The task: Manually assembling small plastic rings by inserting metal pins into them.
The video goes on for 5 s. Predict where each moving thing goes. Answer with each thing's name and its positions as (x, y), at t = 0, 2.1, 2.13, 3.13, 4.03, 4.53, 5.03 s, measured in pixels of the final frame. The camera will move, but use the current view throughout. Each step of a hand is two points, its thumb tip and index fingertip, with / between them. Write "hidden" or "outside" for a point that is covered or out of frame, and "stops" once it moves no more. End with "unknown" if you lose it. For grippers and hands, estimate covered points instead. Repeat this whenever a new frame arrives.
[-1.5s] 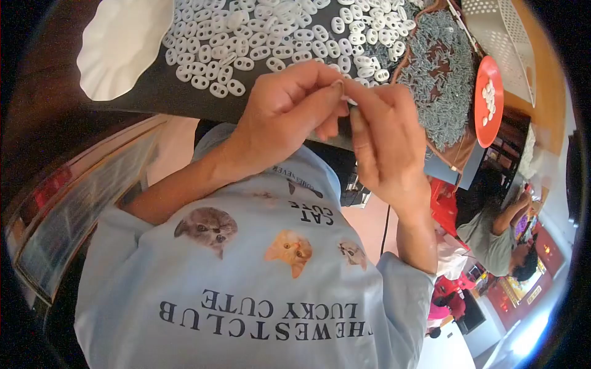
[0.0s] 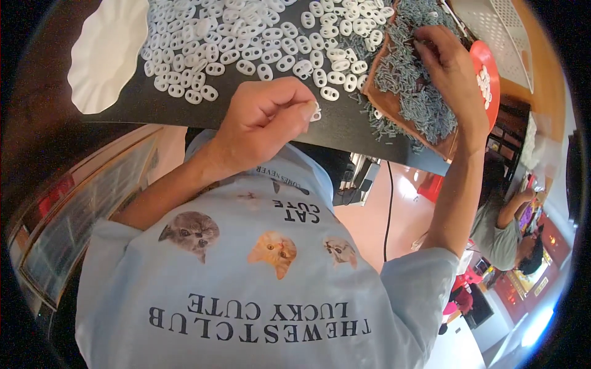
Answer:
small white two-hole plastic insert: (315, 112) (320, 89) (320, 90) (310, 91) (296, 100) (301, 92) (295, 80)
small gray metal pin: hidden (334, 71) (333, 72) (314, 81) (304, 88) (306, 82) hidden
left hand: (308, 112)/(307, 118) (307, 83)/(317, 92) (308, 84)/(317, 93) (304, 92)/(312, 100) (288, 98)/(291, 112) (290, 89)/(292, 106) (286, 85)/(290, 99)
right hand: (424, 45)/(422, 32) (344, 73)/(345, 73) (342, 74)/(344, 73) (320, 83)/(329, 85) (312, 91)/(316, 91) (315, 80)/(320, 81) (304, 9)/(313, 3)

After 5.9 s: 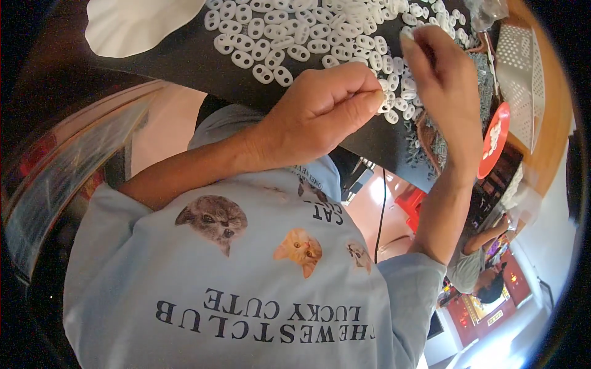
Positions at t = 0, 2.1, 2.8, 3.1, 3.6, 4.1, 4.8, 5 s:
small white two-hole plastic insert: (383, 102) (377, 114) (380, 124) (381, 121) (383, 124) (382, 123) (381, 128) (379, 133)
white oval plastic ring shell: (406, 34) (387, 110) (388, 119) (389, 115) (390, 118) (389, 119) (387, 126) (385, 130)
left hand: (378, 103)/(373, 113) (374, 96)/(373, 118) (389, 103)/(381, 113) (390, 102)/(380, 114) (390, 108)/(378, 120) (383, 111)/(375, 121) (384, 115)/(376, 127) (382, 117)/(375, 126)
right hand: (410, 44)/(420, 50) (372, 123)/(389, 103) (376, 128)/(392, 109) (376, 123)/(396, 103) (376, 127)/(393, 108) (372, 130)/(392, 107) (368, 139)/(389, 108) (362, 147)/(387, 112)

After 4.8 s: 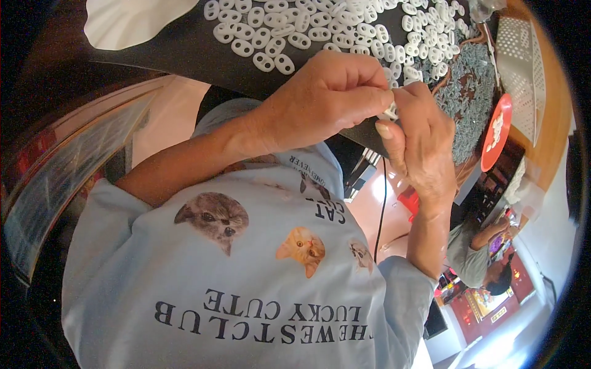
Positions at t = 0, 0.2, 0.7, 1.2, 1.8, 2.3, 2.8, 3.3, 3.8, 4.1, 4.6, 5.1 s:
white oval plastic ring shell: (392, 111) (391, 114) (389, 117) (384, 120) (388, 120) (390, 117) hidden hidden hidden hidden hidden hidden
small white two-hole plastic insert: hidden hidden hidden hidden hidden hidden hidden hidden hidden hidden (421, 79) (376, 140)
left hand: (389, 100)/(381, 112) (388, 101)/(381, 111) (385, 105)/(374, 120) (380, 109)/(362, 123) (378, 110)/(365, 121) (388, 109)/(377, 117) (378, 118)/(363, 123) (383, 120)/(364, 125) (380, 123)/(367, 125) (385, 124)/(364, 123) (383, 91)/(383, 108) (370, 139)/(362, 140)
right hand: (374, 125)/(393, 94) (368, 133)/(392, 98) (371, 129)/(388, 101) (364, 128)/(379, 104) (365, 126)/(382, 110) (398, 117)/(396, 119) (508, 144)/(497, 147) (462, 52)/(464, 44) (443, 20)/(441, 9) outside (432, 93)/(431, 92) (383, 139)/(388, 137)

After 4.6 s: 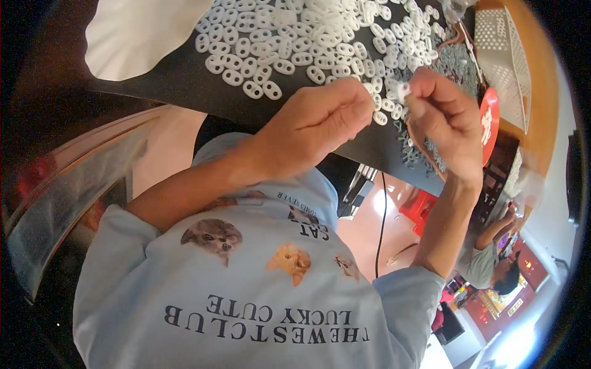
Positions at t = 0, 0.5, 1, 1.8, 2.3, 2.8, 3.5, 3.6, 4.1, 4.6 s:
small white two-hole plastic insert: (400, 90) (363, 155) (369, 149) (368, 135) (368, 130) (362, 108) (367, 107) (369, 107) (374, 111) (374, 111)
small gray metal pin: hidden hidden hidden hidden hidden (377, 107) (385, 109) (394, 110) (382, 104) (381, 105)
left hand: (364, 107)/(366, 123) (357, 154)/(350, 156) (363, 150)/(356, 150) (361, 136)/(353, 139) (362, 131)/(354, 135) (356, 104)/(370, 115) (361, 104)/(376, 115) (362, 103)/(376, 115) (367, 110)/(366, 123) (368, 110)/(367, 122)
right hand: (412, 102)/(411, 101) (369, 153)/(374, 150) (448, 124)/(448, 115) (459, 85)/(459, 75) (476, 100)/(479, 96) (388, 114)/(392, 113) (392, 120)/(398, 113) (400, 116)/(402, 114) (391, 112)/(389, 110) (388, 111)/(388, 108)

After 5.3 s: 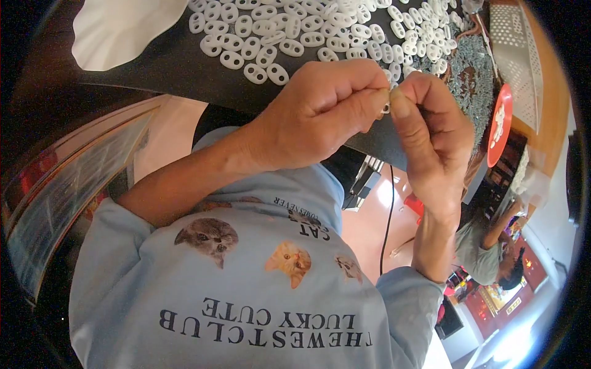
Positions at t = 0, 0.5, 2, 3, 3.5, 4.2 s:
small white two-hole plastic insert: (386, 105) (389, 104) (396, 90) stops
white oval plastic ring shell: hidden hidden (400, 24) (409, 94) (402, 92) (399, 86)
left hand: (385, 102)/(377, 117) (383, 97)/(379, 117) (389, 91)/(389, 104) (383, 96)/(386, 106) (386, 95)/(388, 104) (387, 88)/(387, 102)
right hand: (398, 99)/(400, 109) (407, 105)/(403, 104) (403, 29)/(416, 30) (416, 88)/(408, 85) (410, 89)/(403, 89) (400, 93)/(400, 82)

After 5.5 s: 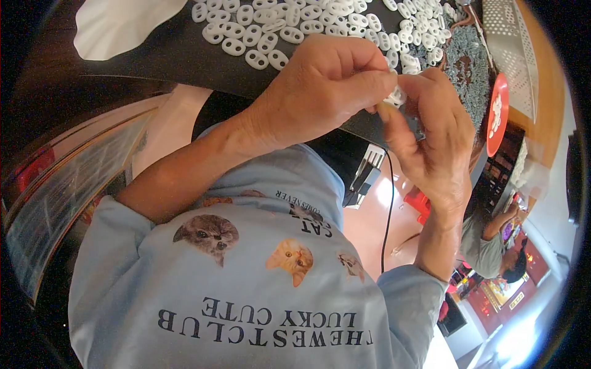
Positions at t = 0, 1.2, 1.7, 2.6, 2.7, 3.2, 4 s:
right hand: (389, 108)/(402, 85) (385, 105)/(401, 83) (386, 98)/(395, 76) (382, 103)/(390, 81) (382, 104)/(391, 82) (381, 116)/(409, 72) (400, 106)/(400, 107)

